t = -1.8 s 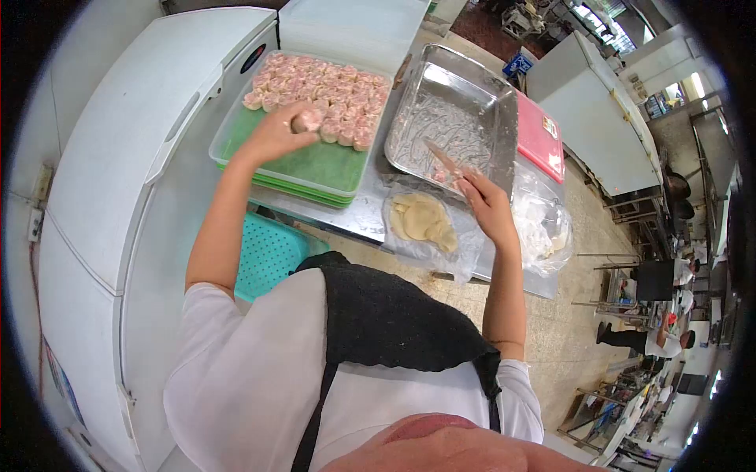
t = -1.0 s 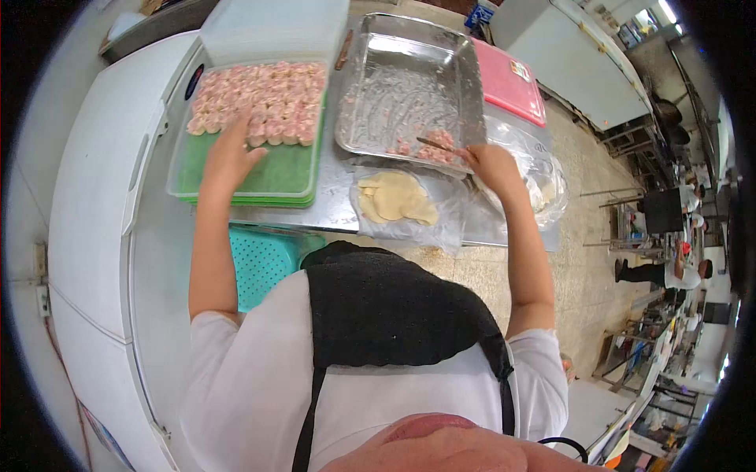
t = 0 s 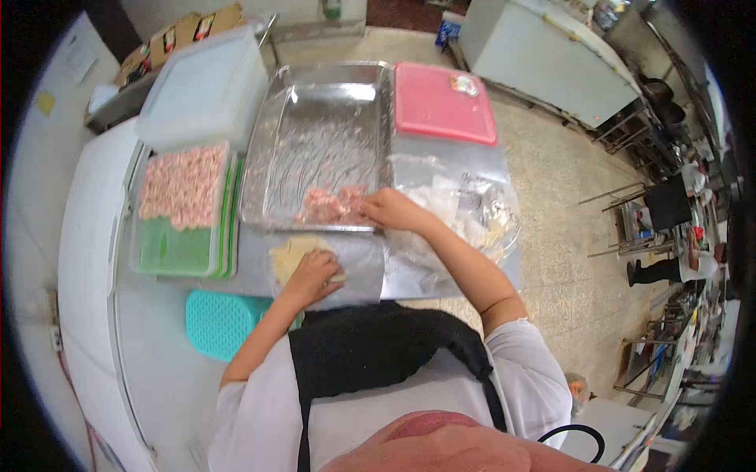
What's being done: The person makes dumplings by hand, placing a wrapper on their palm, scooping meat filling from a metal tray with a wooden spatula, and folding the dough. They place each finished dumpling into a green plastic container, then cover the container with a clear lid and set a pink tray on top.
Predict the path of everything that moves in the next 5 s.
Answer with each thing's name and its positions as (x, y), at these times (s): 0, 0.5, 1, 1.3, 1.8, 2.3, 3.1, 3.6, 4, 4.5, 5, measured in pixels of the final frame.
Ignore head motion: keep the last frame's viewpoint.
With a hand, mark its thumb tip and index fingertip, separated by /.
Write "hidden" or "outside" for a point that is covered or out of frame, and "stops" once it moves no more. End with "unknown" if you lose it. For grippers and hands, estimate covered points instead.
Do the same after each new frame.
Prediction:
wooden spatula: (354, 210) (327, 194) (318, 203) (323, 209) (317, 198) (311, 202) (310, 208) (311, 201) (304, 200) (319, 179) (333, 209)
dumpling wrapper with meat filling: hidden (268, 238) (265, 216) (281, 220) (277, 203) (275, 214) (270, 207) (263, 194) (252, 196) (261, 178) (300, 213)
left hand: (339, 281)/(338, 269) (275, 213)/(289, 206) (273, 200)/(284, 188) (282, 200)/(294, 189) (278, 184)/(290, 169) (256, 184)/(285, 171) (266, 179)/(291, 171) (240, 170)/(279, 163) (229, 166)/(272, 163) (290, 177)/(276, 126) (313, 219)/(313, 203)
right hand: (359, 203)/(369, 209) (340, 196)/(337, 201) (327, 207)/(334, 231) (331, 212)/(335, 231) (331, 199)/(326, 212) (327, 201)/(324, 214) (322, 211)/(324, 226) (327, 217)/(329, 206) (323, 212)/(324, 199) (340, 188)/(344, 193) (349, 212)/(340, 200)

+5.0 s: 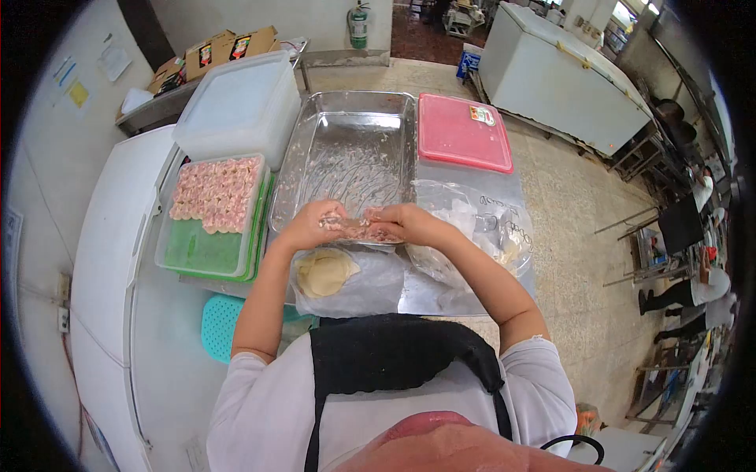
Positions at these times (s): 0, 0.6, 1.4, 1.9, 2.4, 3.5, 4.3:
wooden spatula: (360, 223) (374, 194) (240, 228) (317, 235) (332, 232) (372, 223) (360, 234)
dumpling wrapper with meat filling: (332, 221) (309, 213) (209, 229) (182, 229) (190, 224) (190, 213) (190, 213)
left hand: (342, 231)/(342, 216) (329, 213)/(318, 197) (232, 240)/(230, 221) (193, 230)/(186, 210) (202, 226)/(194, 206) (338, 281)/(338, 263) (330, 262)/(329, 258)
right hand: (375, 226)/(367, 215) (398, 204)/(395, 198) (258, 240)/(261, 228) (320, 250)/(324, 245) (336, 240)/(344, 235) (386, 227)/(390, 225) (353, 234)/(362, 235)

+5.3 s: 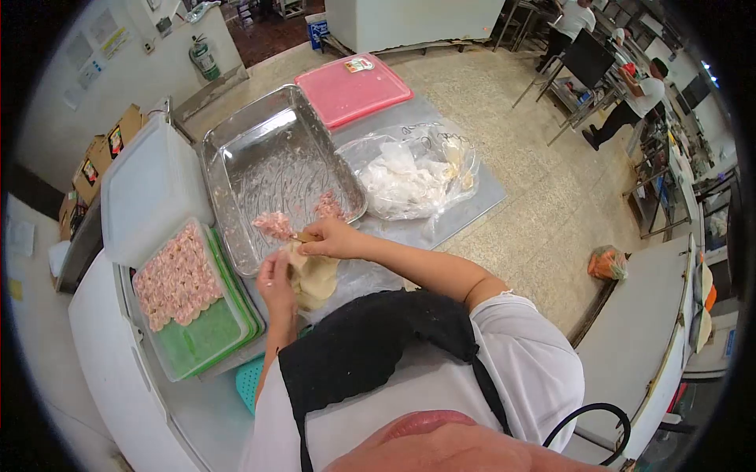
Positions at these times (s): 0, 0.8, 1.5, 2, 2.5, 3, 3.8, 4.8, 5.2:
wooden spatula: (297, 235) (308, 234) (291, 225) (280, 225) (294, 235) (270, 213) (299, 199) (206, 272) (254, 260)
dumpling wrapper with meat filling: (295, 255) (235, 260) (250, 228) (254, 227) (221, 232) (251, 225) (255, 215) (201, 290) (161, 337)
left hand: (280, 252)/(285, 250) (213, 261)/(219, 246) (213, 235)/(238, 212) (217, 231)/(238, 217) (238, 231)/(213, 212) (272, 227)/(260, 213) (241, 204)/(247, 199) (220, 291)/(212, 281) (171, 338)/(152, 328)
right hand: (301, 249)/(315, 245) (311, 246)/(329, 240) (317, 222)/(316, 213) (303, 219)/(298, 208) (298, 229)/(306, 219) (293, 206)/(287, 201) (320, 193)/(318, 188) (225, 268)/(218, 255) (269, 267)/(269, 254)

